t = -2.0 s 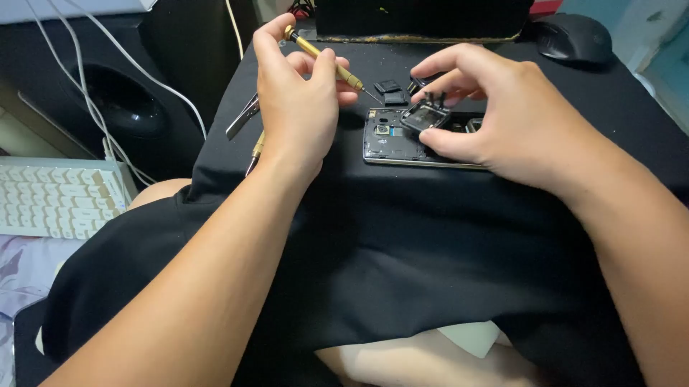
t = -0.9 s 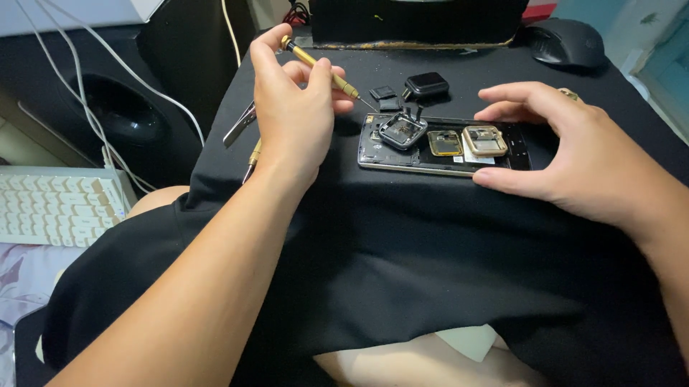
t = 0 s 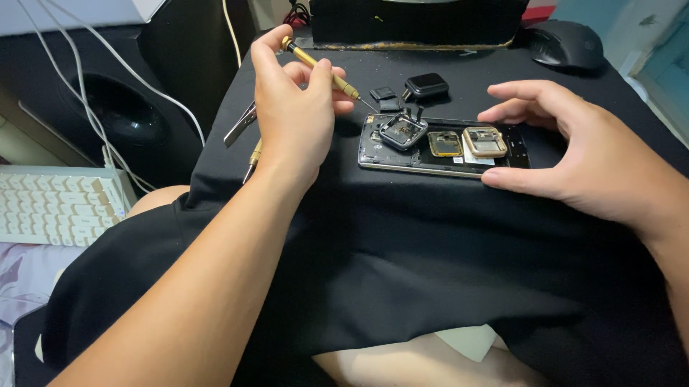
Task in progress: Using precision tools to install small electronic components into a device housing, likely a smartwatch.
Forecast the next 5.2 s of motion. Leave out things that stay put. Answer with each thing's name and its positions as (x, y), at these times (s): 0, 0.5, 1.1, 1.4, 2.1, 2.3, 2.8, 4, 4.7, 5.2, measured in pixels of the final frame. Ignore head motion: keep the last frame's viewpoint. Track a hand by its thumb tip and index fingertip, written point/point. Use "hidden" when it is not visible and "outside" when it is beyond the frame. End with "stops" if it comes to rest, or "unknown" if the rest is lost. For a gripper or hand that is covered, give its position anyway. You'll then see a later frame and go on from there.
gold smartwatch housing: (484, 142) (477, 137) (471, 135) stops
left hand: (322, 63)/(293, 30) (322, 62)/(293, 30) (322, 62)/(292, 31) (327, 60)/(297, 27) (325, 61)/(300, 29) (327, 61)/(303, 30) (333, 61)/(308, 29) (327, 60)/(301, 31) stops
right hand: (490, 181)/(488, 94) (490, 159)/(481, 96) (572, 70)/(562, 51) (563, 79)/(560, 57) (507, 162)/(486, 113) (531, 138)/(508, 104) (515, 186)/(501, 126) (511, 195)/(505, 128) (515, 194)/(509, 123) (514, 190)/(504, 130)

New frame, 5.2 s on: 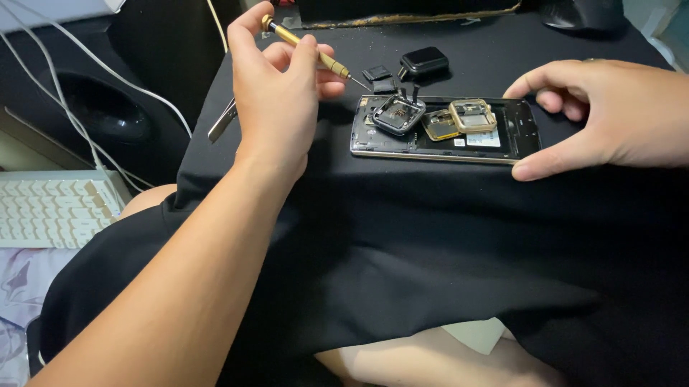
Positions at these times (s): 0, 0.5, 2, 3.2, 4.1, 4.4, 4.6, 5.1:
gold precision screwdriver: (310, 51) (309, 51) (305, 50) (294, 53) (303, 45) (313, 43) (317, 41) (367, 16)
left hand: (307, 38)/(275, 8) (305, 38)/(273, 8) (302, 39)/(275, 9) (292, 37)/(275, 29) (312, 26)/(281, 10) (320, 33)/outside (323, 34)/outside (365, 22)/outside
right hand: (519, 173)/(507, 107) (461, 135)/(455, 104) (464, 111)/(481, 59) (486, 164)/(487, 81) (491, 163)/(488, 88) (490, 161)/(485, 91) stops

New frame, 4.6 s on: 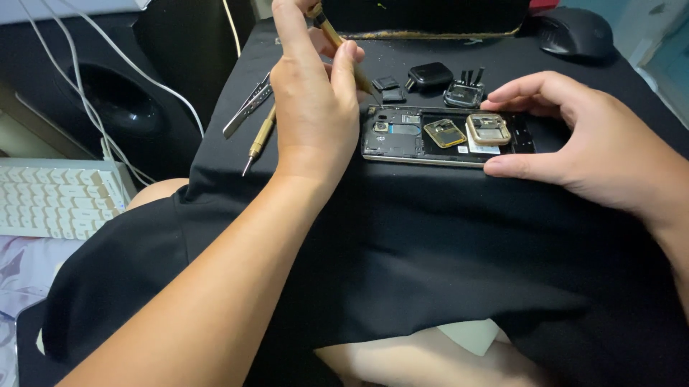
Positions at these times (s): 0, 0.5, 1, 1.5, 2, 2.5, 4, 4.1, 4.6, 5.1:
gold precision screwdriver: (343, 51) (392, 32) (392, 37) (390, 39) (390, 36) (278, 60) (262, 122) stops
dark open smartwatch housing: (463, 96) (463, 96) (463, 96) (463, 96) (463, 96) (463, 96) (463, 96) (463, 96) (463, 96) (471, 82)
flat gold-edged watch plate: (444, 132) (444, 132) (444, 132) (444, 132) (444, 132) (444, 132) (450, 129) (449, 126) (405, 107) (461, 160)
smartphone with back removed: (448, 137) (450, 137) (452, 138) (451, 138) (451, 137) (452, 139) (466, 146) stops
left hand: (345, 44)/(321, 4) (385, 36)/outside (377, 39)/outside (375, 35)/outside (384, 50)/outside (279, 70)/(277, 36) (457, 140)/(433, 136) (456, 139)/(435, 135) (404, 107)/(399, 88) (456, 167)/(462, 145)
right hand: (492, 171)/(489, 107) (491, 171)/(489, 108) (492, 169)/(489, 109) (491, 171)/(488, 109) (492, 170)/(489, 108) (495, 171)/(490, 111) (489, 151)/(482, 116) (488, 150)/(482, 116) (500, 100)/(501, 86) (452, 99)/(463, 76)

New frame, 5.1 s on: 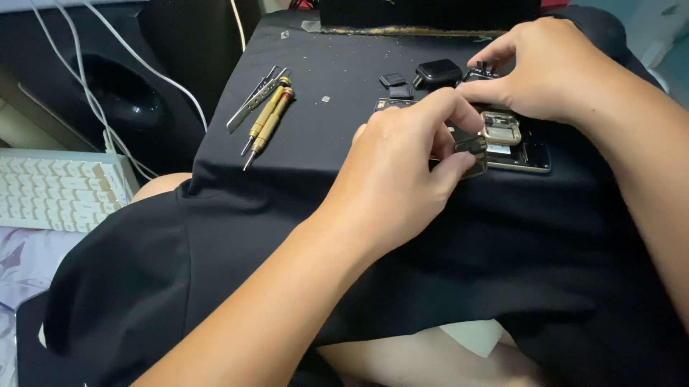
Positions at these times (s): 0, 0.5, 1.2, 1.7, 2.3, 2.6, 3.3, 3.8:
dark open smartwatch housing: (480, 76) (491, 78) (491, 78) (491, 78) (503, 62) (506, 24) (500, 52) (466, 78)
flat gold-edged watch plate: (469, 155) (480, 104) hidden hidden (361, 59) stops
smartphone with back removed: (497, 148) (497, 148) (469, 122) (475, 126) (472, 118) (410, 104) stops
glossy black smartwatch body: (438, 73) (439, 69) (440, 65) (418, 37) stops
left hand: (464, 162)/(471, 140) (475, 111)/(480, 98) (443, 82)/(436, 47) (473, 148)/(463, 93) (469, 146)/(452, 97) (427, 60)/(427, 63) (461, 19)/(481, 33) (436, 66)/(447, 45)
right hand: (460, 94)/(471, 71) (504, 60)/(510, 38) (474, 157)/(508, 71) (508, 72)/(527, 41) (490, 87)/(482, 60) (496, 43)/(489, 16) (579, 31)/(488, 14) (497, 95)/(497, 34)

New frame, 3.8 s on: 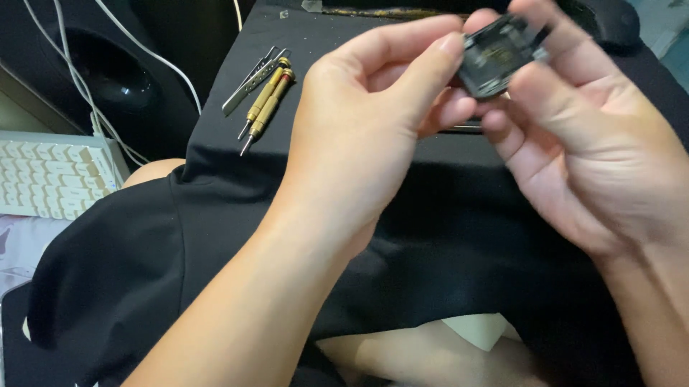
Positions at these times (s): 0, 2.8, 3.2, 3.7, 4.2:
dark open smartwatch housing: (497, 56) (449, 108) (452, 111) (407, 126) (406, 99)
smartphone with back removed: (425, 88) (425, 88) (425, 88) (474, 107) (507, 86)
right hand: (521, 80)/(521, 12) (456, 124)/(436, 76) (459, 132)/(441, 79) (460, 147)/(456, 68) (499, 117)/(468, 45)

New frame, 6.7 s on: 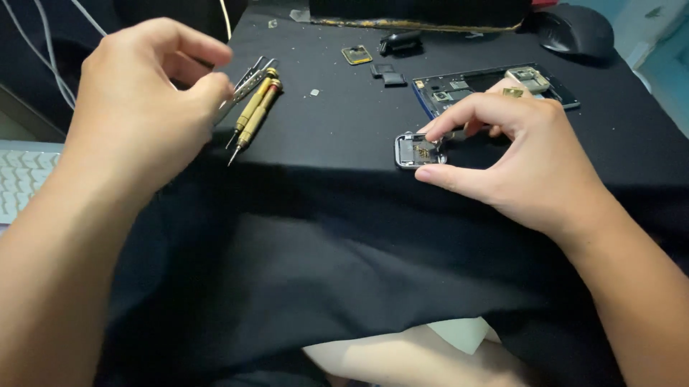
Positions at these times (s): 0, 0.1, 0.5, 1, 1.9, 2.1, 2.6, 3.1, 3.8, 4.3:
gold screwdriver with red collar: (255, 120) (255, 120) (267, 102) (273, 104) (351, 67) (356, 70) (371, 68) (376, 66) (381, 63) (374, 68)
left hand: (222, 80)/(233, 64) (212, 84)/(226, 80) (257, 116)/(257, 111) (269, 106)/(256, 119) (375, 70)/(332, 9) (380, 77)/(340, 11) (392, 83)/(361, 1) (389, 89)/outside (388, 80)/outside (388, 95)/outside
right hand: (419, 177)/(428, 142) (419, 178)/(427, 142) (422, 179)/(425, 142) (419, 180)/(420, 139) (419, 175)/(412, 133) stops

